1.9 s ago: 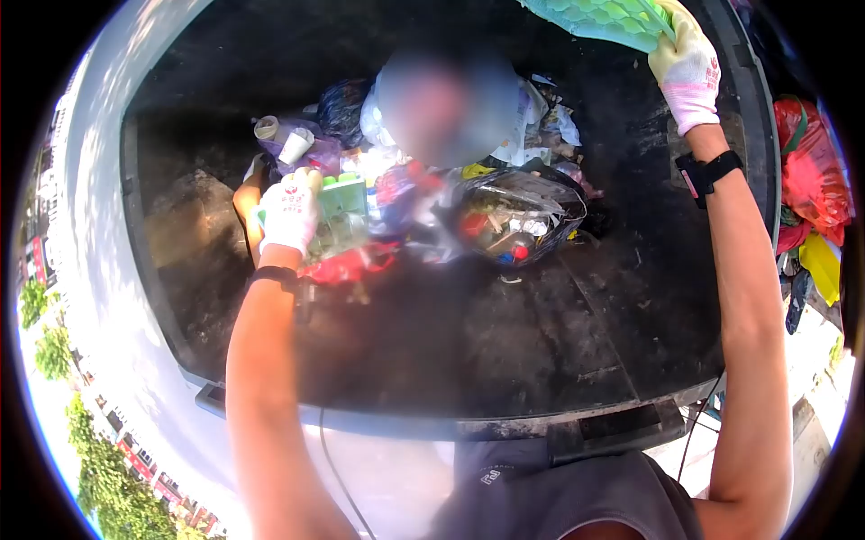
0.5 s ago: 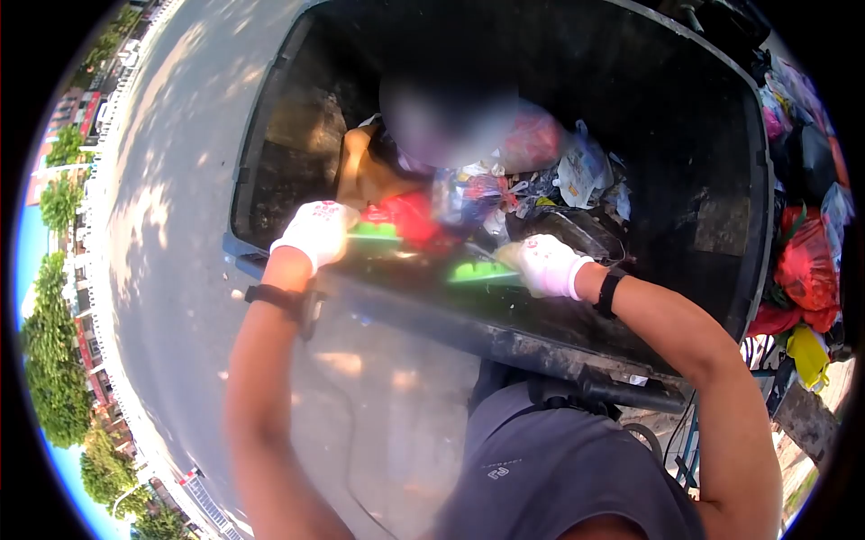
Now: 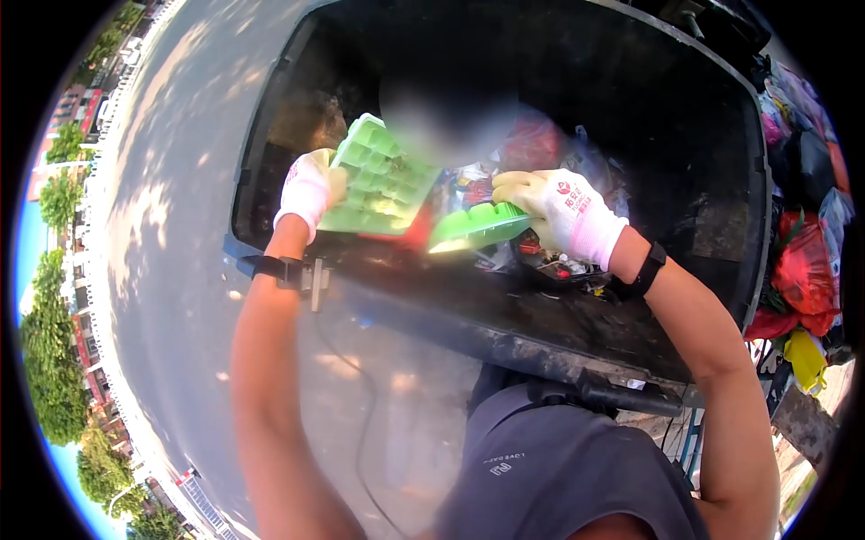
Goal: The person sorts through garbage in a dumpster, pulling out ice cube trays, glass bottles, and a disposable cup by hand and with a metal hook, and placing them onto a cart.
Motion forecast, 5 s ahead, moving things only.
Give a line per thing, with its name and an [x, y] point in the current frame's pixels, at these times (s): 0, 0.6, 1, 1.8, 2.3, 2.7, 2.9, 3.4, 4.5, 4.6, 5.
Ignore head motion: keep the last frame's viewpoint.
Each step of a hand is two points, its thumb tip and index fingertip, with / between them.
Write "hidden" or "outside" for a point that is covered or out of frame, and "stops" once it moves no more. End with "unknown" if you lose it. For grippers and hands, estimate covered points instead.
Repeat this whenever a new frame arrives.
green compartment tray: [378, 180] [389, 161] [447, 156] [564, 160] [559, 194] [628, 123] [677, 162] [700, 141] [544, 190] [546, 193] [532, 183]
green compartment tray: [478, 227] [563, 129] [464, 144] [573, 255] [547, 281] [490, 224] [468, 204] [496, 190] [486, 237] [480, 240] [472, 234]
stringy pale scrap: hidden [408, 102] [450, 89] [541, 72] [558, 119] hidden hidden hidden [621, 164] [654, 170] [655, 183]
left hand: [341, 171]/[342, 167] [342, 160]/[346, 154] [412, 162]/[423, 155] [483, 176]/[492, 167] [465, 191]/[474, 191] [416, 172]/[437, 201] [387, 170]/[410, 191] [422, 153]/[433, 171] [506, 164]/[502, 169] [504, 165]/[500, 171] [488, 155]/[478, 162]
right hand: [526, 214]/[506, 202] [630, 159]/[618, 138] [576, 185]/[554, 152] [616, 234]/[610, 219] [663, 219]/[650, 197] [703, 180]/[698, 157] [743, 191]/[737, 179] [753, 158]/[744, 152] [604, 278]/[593, 244] [621, 234]/[611, 199] [638, 224]/[626, 215]

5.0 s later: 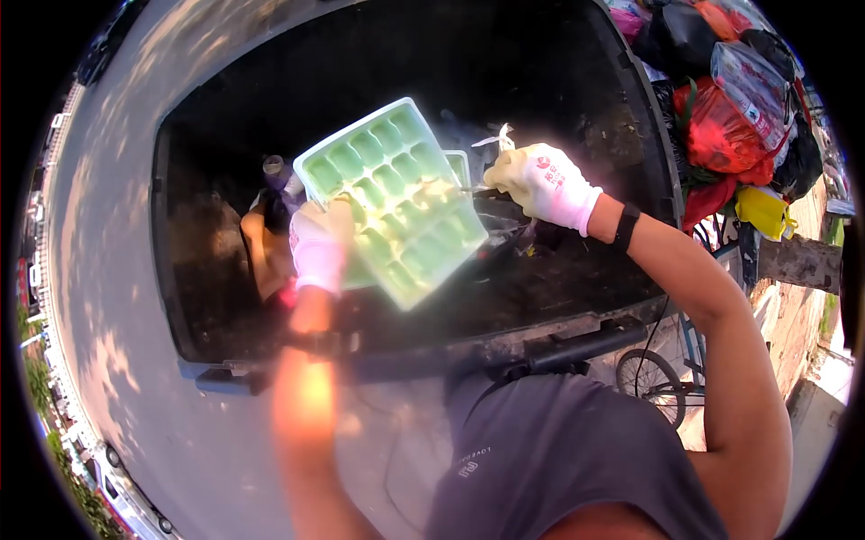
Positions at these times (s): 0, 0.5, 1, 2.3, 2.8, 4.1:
green compartment tray: [392, 200] [397, 194] [408, 209] [705, 163] [770, 356] hidden
green compartment tray: [359, 273] [361, 265] [367, 273] [753, 221] [756, 390] hidden
stringy pale scrap: [497, 142] [548, 106] hidden hidden hidden hidden
left hand: [337, 197]/[337, 205] [346, 185]/[342, 194] [360, 197]/[358, 199] [598, 120]/[588, 100] [674, 262]/[670, 225] [680, 262]/[657, 217]
right hand: [507, 185]/[492, 183] [480, 194]/[477, 182] [469, 207]/[461, 198] [735, 264]/[720, 251] [753, 375]/[750, 375] [761, 292]/[762, 292]

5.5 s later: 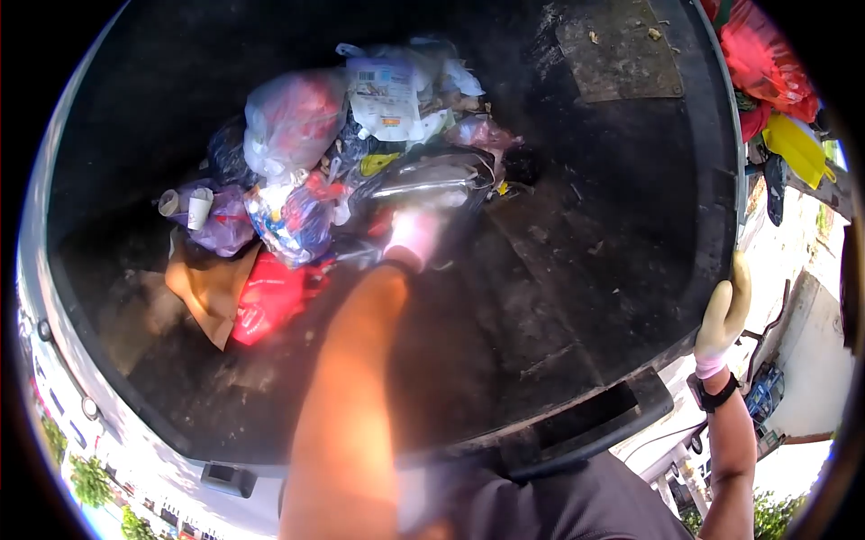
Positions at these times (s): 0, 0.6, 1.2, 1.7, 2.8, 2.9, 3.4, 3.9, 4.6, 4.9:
glass bottle with red label: hidden [388, 230] [401, 138] [390, 130] [458, 116] [457, 117] [458, 126] [459, 134] [469, 127] [469, 123]
clear glass bottle with blue neck: hidden hidden hidden hidden hidden hidden hidden [393, 222] [306, 219] [277, 175]
left hand: [437, 222]/[433, 215] [385, 211]/[375, 218] [370, 210]/[367, 186] [390, 224]/[379, 213] [444, 230]/[440, 232] [448, 231]/[443, 234] [437, 245]/[431, 247] [406, 237]/[390, 237] [282, 236]/[278, 229] [244, 206]/[240, 190]
right hand: [725, 286]/[737, 258] [735, 269]/[744, 227] [386, 181]/[350, 213] [369, 162]/[361, 190] [481, 119]/[485, 168] [481, 123]/[486, 169] [484, 141]/[493, 179] [477, 166]/[506, 188] [497, 153]/[504, 163] [494, 145]/[500, 157]

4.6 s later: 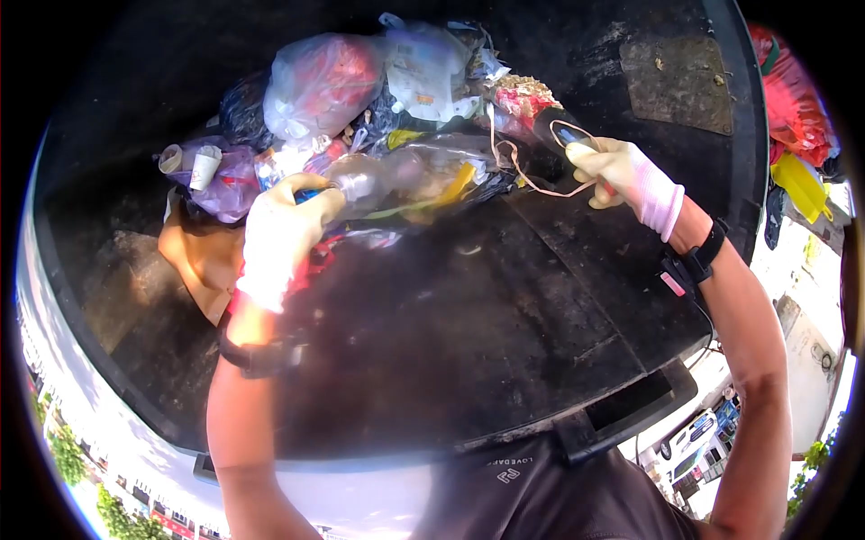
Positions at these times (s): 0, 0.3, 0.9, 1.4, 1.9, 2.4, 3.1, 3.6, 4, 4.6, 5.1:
glass bottle with red label: [543, 119] [540, 115] [548, 111] [546, 119] [565, 127] [577, 126] [679, 187] [693, 216] [688, 219] [677, 213] [661, 210]
clear glass bottle with blue neck: [362, 182] [340, 127] [363, 130] [304, 154] stops
clear plastic clamshell box: [453, 151] [453, 151] [453, 151] [453, 151] [480, 186] [379, 152] [335, 43] outside [565, 26] [530, 91] [530, 91]
left hand: [337, 197]/[326, 189] [298, 156]/[291, 137] [354, 138]/[346, 135] [427, 159]/[436, 130] [442, 186]/[443, 182] [308, 163]/[309, 151] [299, 83]/[298, 73] outside [553, 72]/[526, 37] [393, 161]/[351, 137] [391, 209]/[379, 207]
right hand: [570, 150]/[568, 159] [563, 141]/[563, 153] [578, 143]/[572, 150] [576, 150]/[571, 157] [596, 163]/[589, 167] [617, 165]/[605, 174] [722, 265]/[715, 231] [717, 294]/[732, 257] [702, 297]/[728, 259] [701, 288]/[719, 252] [694, 285]/[708, 248]

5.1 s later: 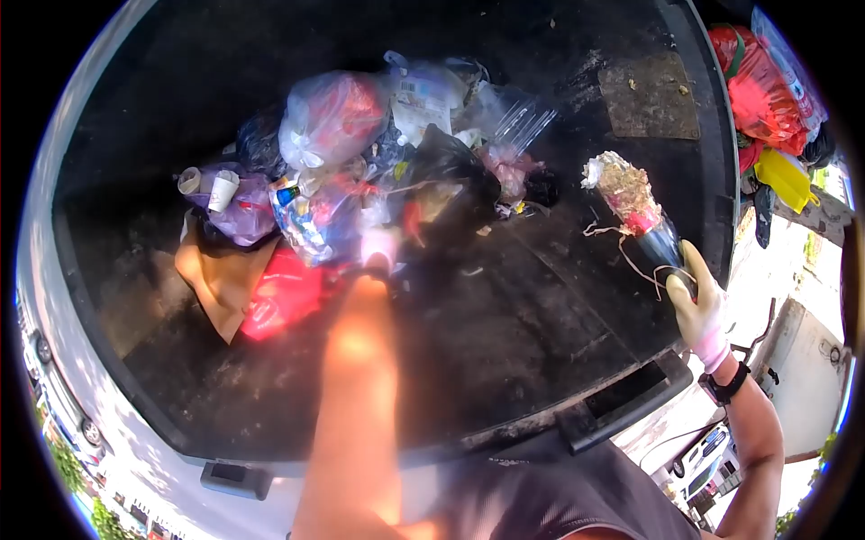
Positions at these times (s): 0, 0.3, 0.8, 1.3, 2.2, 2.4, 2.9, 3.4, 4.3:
glass bottle with red label: [641, 216] [602, 223] [513, 177] [488, 170] [511, 175] [494, 178] [465, 186] [568, 156] [577, 134]
black plastic bag: [446, 182] [452, 176] [483, 180] [478, 154] [465, 170] [469, 162] [464, 177] [500, 193] [460, 202]
left hand: [399, 235]/[387, 234] [418, 218]/[414, 222] [445, 209]/[445, 209] [488, 180]/[490, 182] [442, 193]/[461, 192] [450, 195]/[466, 194] [505, 199]/[500, 197] [563, 222]/[549, 204] [386, 196]/[371, 206]
right hand: [677, 279]/[687, 245] [645, 258]/[645, 238] [535, 199]/[546, 186] [508, 209]/[506, 198] [560, 191]/[556, 198] [526, 191]/[525, 199] [499, 193]/[508, 200] [611, 166]/[611, 167] [658, 161]/[641, 158]

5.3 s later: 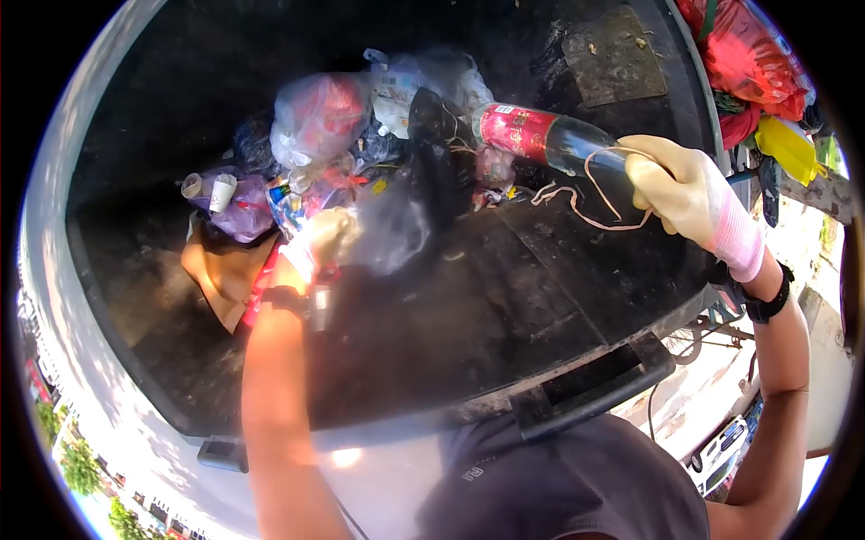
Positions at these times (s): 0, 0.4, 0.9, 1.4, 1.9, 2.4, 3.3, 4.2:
glass bottle with red label: [547, 139] [528, 136] [514, 151] [442, 180] [444, 192] [403, 210] [486, 218] [402, 205]
clear smiley-face plastic bag: [385, 227] [393, 249] [277, 256] [245, 298] [271, 327] [287, 328] [283, 336] [285, 336]
left hand: [348, 229]/[349, 237] [464, 259]/[464, 269] [195, 227]/[214, 222] [205, 423]/[216, 421] [259, 413]/[260, 410] stops
right hand: [642, 159]/[624, 157] [628, 149]/[608, 147] [592, 152]/[591, 155] [474, 182]/[483, 173] [457, 215]/[472, 222] [439, 221]/[453, 201] [531, 228]/[540, 223] [423, 212]/[449, 215]

